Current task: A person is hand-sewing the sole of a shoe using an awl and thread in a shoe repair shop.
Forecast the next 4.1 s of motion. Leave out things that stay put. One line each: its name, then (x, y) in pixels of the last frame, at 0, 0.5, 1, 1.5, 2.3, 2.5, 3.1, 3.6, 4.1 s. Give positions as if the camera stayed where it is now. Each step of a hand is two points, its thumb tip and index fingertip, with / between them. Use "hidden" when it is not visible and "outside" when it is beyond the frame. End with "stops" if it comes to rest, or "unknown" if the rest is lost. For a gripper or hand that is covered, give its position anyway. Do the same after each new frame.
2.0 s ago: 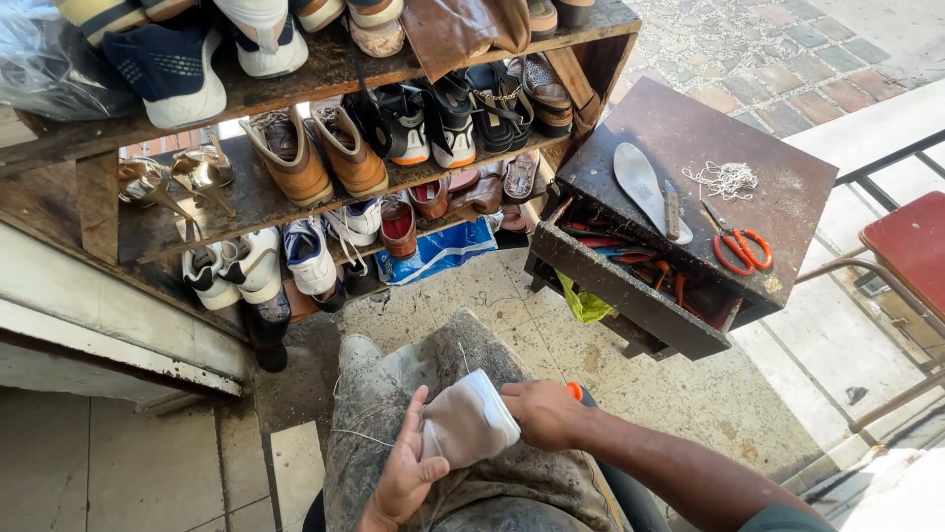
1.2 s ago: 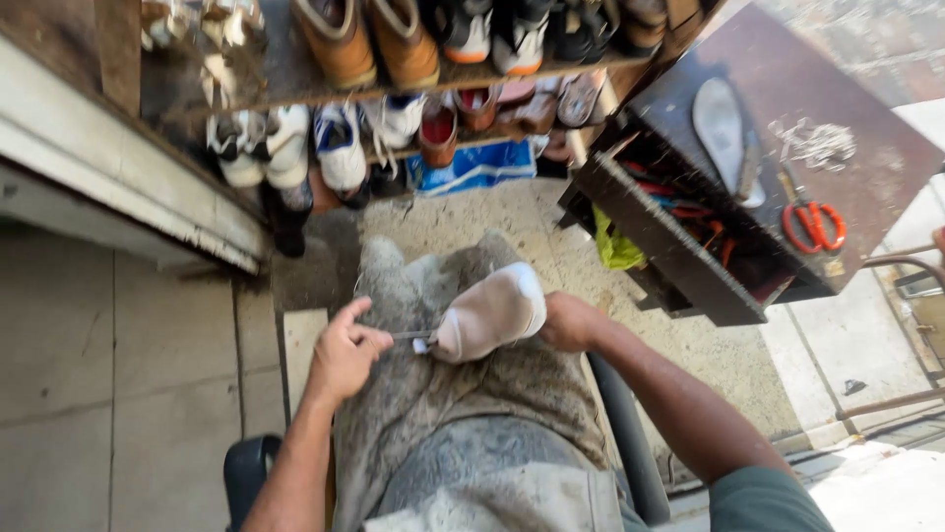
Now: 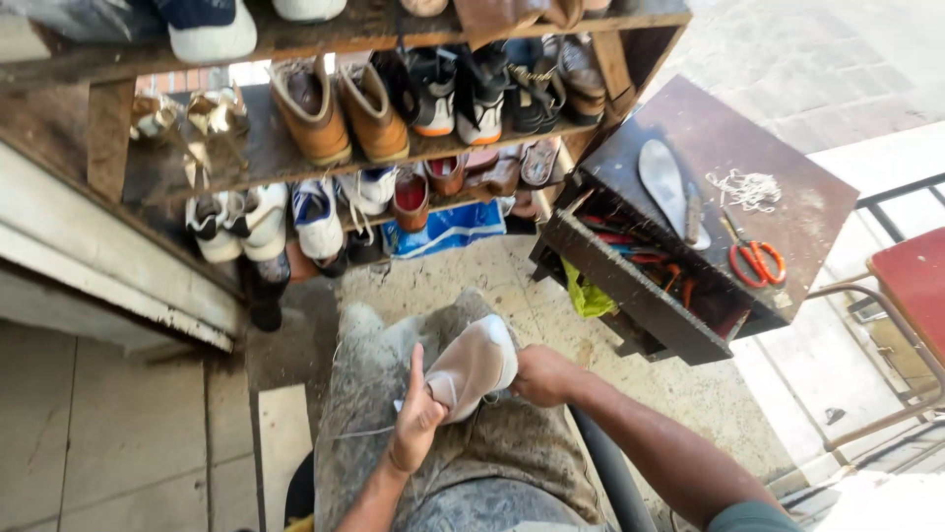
pale pink slip-on shoe with white sole: (471, 369) (466, 367) (466, 372) (466, 369) (437, 349) (432, 358) (443, 351) (428, 354) (429, 351)
orange-handled awl: hidden (580, 371) (583, 371) (586, 371) (539, 362) (549, 354) (579, 330) (546, 391) (510, 457)
white sewing thread: (365, 433) (357, 435) (357, 434) (357, 434) (345, 437) (470, 379) (477, 366) (469, 368) (463, 359)
left hand: (443, 401)/(417, 345) (447, 406)/(420, 345) (438, 408)/(428, 352) (449, 406)/(427, 348) (441, 375)/(410, 342) (435, 385)/(414, 363) (443, 374)/(422, 357) (425, 420)/(387, 358) (403, 368)/(390, 342)
right hand: (509, 382)/(515, 394) (510, 375)/(510, 389) (515, 380)/(503, 390) (514, 381)/(506, 392) (486, 354)/(477, 355) (467, 373)/(462, 367) (480, 347)/(526, 341) (475, 470)/(468, 439) (478, 366)/(476, 359)

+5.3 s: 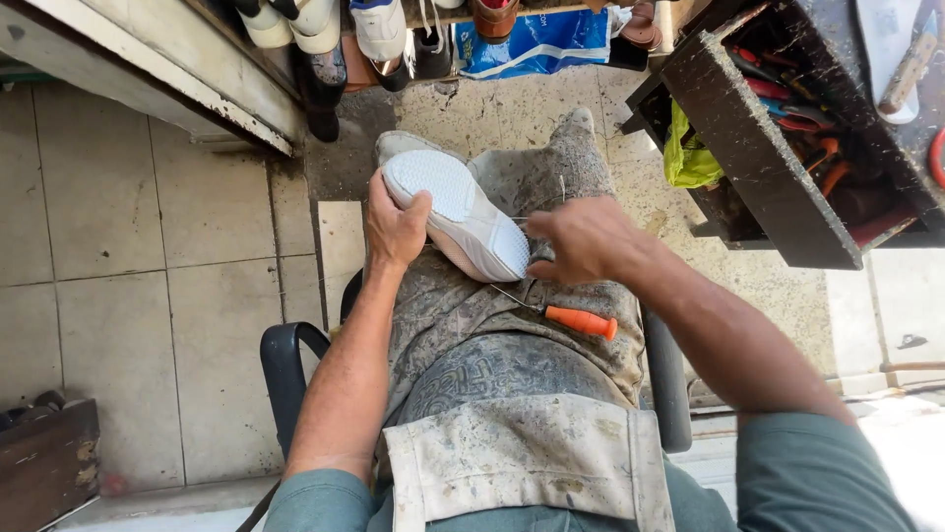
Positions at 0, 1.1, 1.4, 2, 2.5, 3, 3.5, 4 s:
pale pink slip-on shoe with white sole: (455, 214) (439, 172) (435, 182) stops
white sewing thread: (520, 220) (530, 190) (522, 212) (407, 225) (383, 225) (385, 230) (514, 176) (491, 141)
left hand: (425, 199)/(389, 167) (421, 169)/(367, 140) (415, 176)/(371, 145) (379, 184)/(361, 180) (324, 191)/(303, 180) (308, 205)/(288, 201) (493, 170)/(505, 173) (503, 74)/(513, 70)
right hand: (536, 268)/(535, 239) (540, 230)/(550, 216) (539, 252)/(557, 245) (536, 132)/(514, 112) (501, 170)/(494, 166) (478, 191)/(476, 194) (517, 177)/(518, 180) (485, 160)/(488, 165)

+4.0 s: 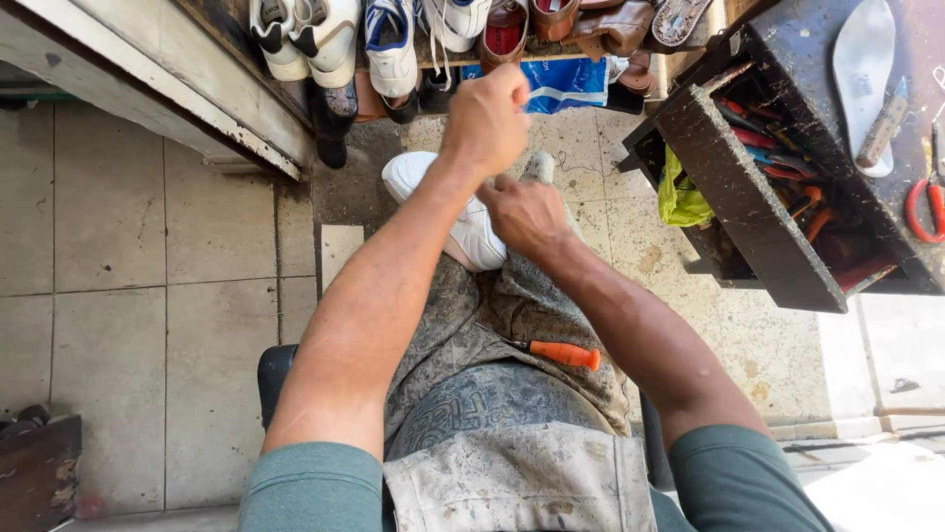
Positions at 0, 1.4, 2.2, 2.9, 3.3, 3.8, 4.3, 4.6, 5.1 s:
pale pink slip-on shoe with white sole: (450, 214) (450, 214) (450, 214) (427, 217) (423, 215) (448, 215) (457, 208) (436, 210) (485, 200)
orange-handled scissors: (929, 199) (929, 199) (929, 199) (929, 199) (929, 199) (929, 199) (929, 199) outside (933, 157)
white sewing thread: (495, 174) (518, 195) (420, 249) (311, 306) (306, 325) (315, 312) (549, 198) hidden hidden
left hand: (508, 114)/(517, 111) (437, 234)/(392, 191) (344, 218)/(354, 251) (150, 338)/(164, 358) (150, 373)/(167, 394) (205, 335)/(203, 349) (450, 193)/(411, 155) (369, 212)/(352, 175) (428, 224)/(431, 210)
right hand: (488, 192)/(490, 196) (572, 187)/(562, 205) (560, 187)/(553, 203) (439, 258)/(477, 227) (443, 246)/(463, 215) (518, 210)/(554, 162) (815, 202)/(830, 204) (928, 176)/(940, 164) (924, 164)/(919, 183)

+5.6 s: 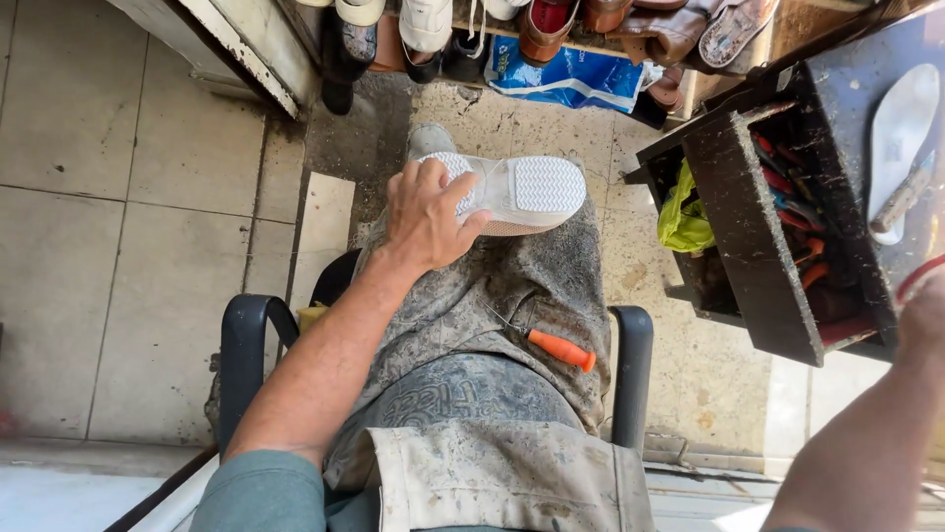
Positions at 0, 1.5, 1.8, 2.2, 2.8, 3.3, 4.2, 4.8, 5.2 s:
pale pink slip-on shoe with white sole: (499, 194) (475, 207) (475, 207) (475, 207) (474, 215) (474, 214) (445, 263) (497, 263) (490, 265)
orange-handled scissors: (921, 278) (504, 259) (507, 259) (639, 213) (576, 222) (572, 218) (892, 245) (899, 260) (904, 270)
cobbler's knife with worn handle: (904, 195) (904, 195) (904, 195) (904, 195) (904, 195) (904, 195) (904, 195) (904, 195) (814, 237)
white sewing thread: hidden (436, 210) (436, 211) (399, 199) (342, 180) (423, 352) (428, 359) stops
left hand: (482, 212)/(471, 184) (455, 203)/(438, 195) (456, 206)/(435, 200) (419, 185)/(393, 172) (287, 182)/(270, 173) (402, 362)/(420, 354) (451, 210)/(450, 164) (530, 211)/(495, 175) (463, 273)/(474, 255)
right hand: (928, 298)/(918, 305) (505, 278)/(517, 255) (506, 275)/(522, 256) (588, 216)/(634, 195) (537, 234)/(575, 205) (538, 232)/(577, 200) (887, 250)/(918, 240) (865, 219)/(877, 214) unknown

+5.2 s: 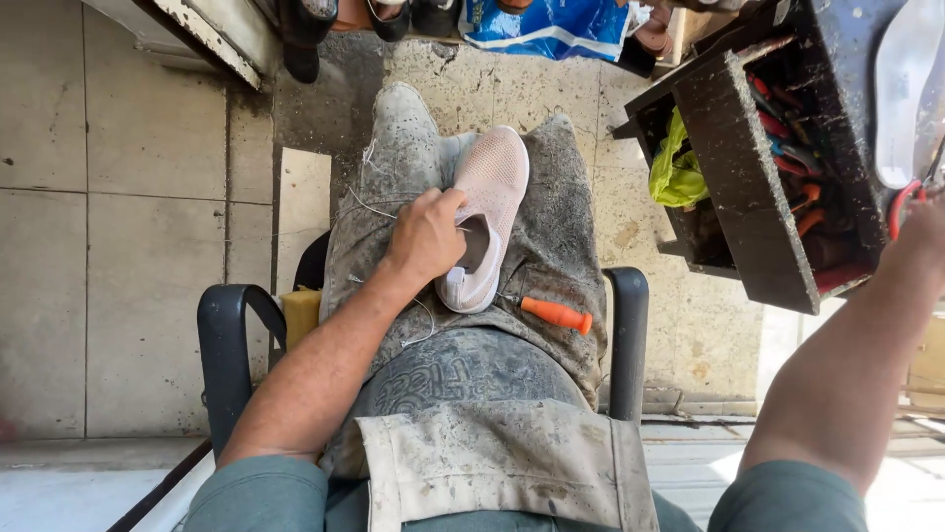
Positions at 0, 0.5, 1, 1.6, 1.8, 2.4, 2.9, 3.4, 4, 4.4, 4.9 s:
pale pink slip-on shoe with white sole: (483, 219) (479, 222) (476, 222) (470, 221) (473, 221) (479, 222) (481, 223) (483, 208) (500, 193) stops
cobbler's knife with worn handle: (820, 169) (640, 261) (500, 262) (482, 236) (480, 234) (496, 233) (781, 221) (928, 148) hidden hidden hidden
white sewing thread: (422, 316) (422, 316) (422, 316) (422, 316) (422, 316) (422, 316) hidden hidden (406, 169) (468, 259) (481, 303)
left hand: (455, 230)/(465, 211) (475, 240)/(467, 217) (469, 259)/(457, 257) (464, 239)/(431, 261) (463, 241)/(435, 261) (454, 251)/(428, 270) (428, 213)/(390, 218) (448, 219)/(454, 186) (418, 192)/(434, 135) (441, 271)/(431, 56) (348, 352)/(353, 286)

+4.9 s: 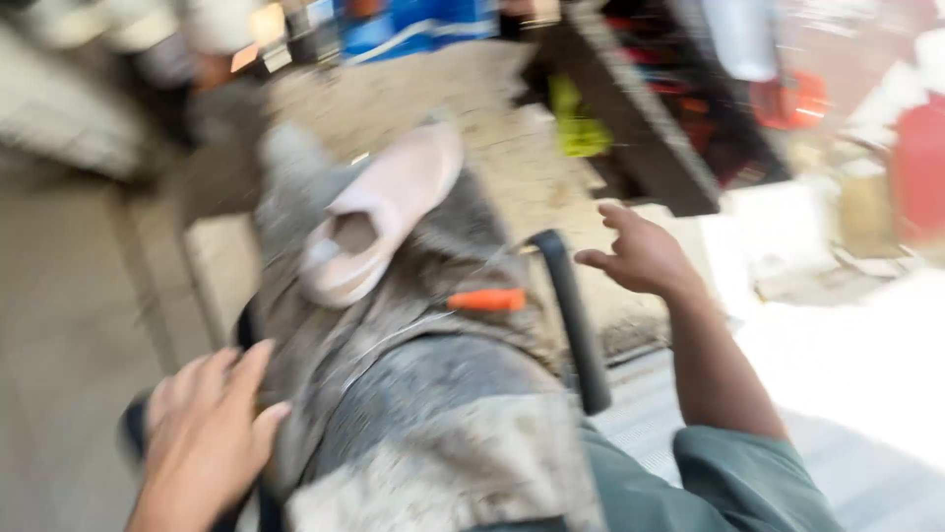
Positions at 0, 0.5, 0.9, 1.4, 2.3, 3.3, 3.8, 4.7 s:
pale pink slip-on shoe with white sole: (381, 214) (368, 177) (319, 147) (315, 146) (346, 185) (338, 206) stops
orange-handled awl: (478, 301) (478, 301) (478, 301) (461, 301) (488, 222) (492, 256) (477, 253) (479, 246)
left hand: (282, 412)/(263, 346) (375, 252)/(353, 180) (296, 201)/(311, 158) (328, 208)/(295, 171) (412, 232)/(382, 189) (370, 231)/(342, 192) (371, 228)/(341, 188) (378, 230)/(345, 189)
right hand: (577, 257)/(604, 209) (789, 79)/(788, 70) (787, 93)/(801, 87) (474, 312)/(461, 297) (451, 252)/(464, 230) (486, 272)/(482, 244) (469, 265)/(463, 237) (476, 256)/(463, 234)

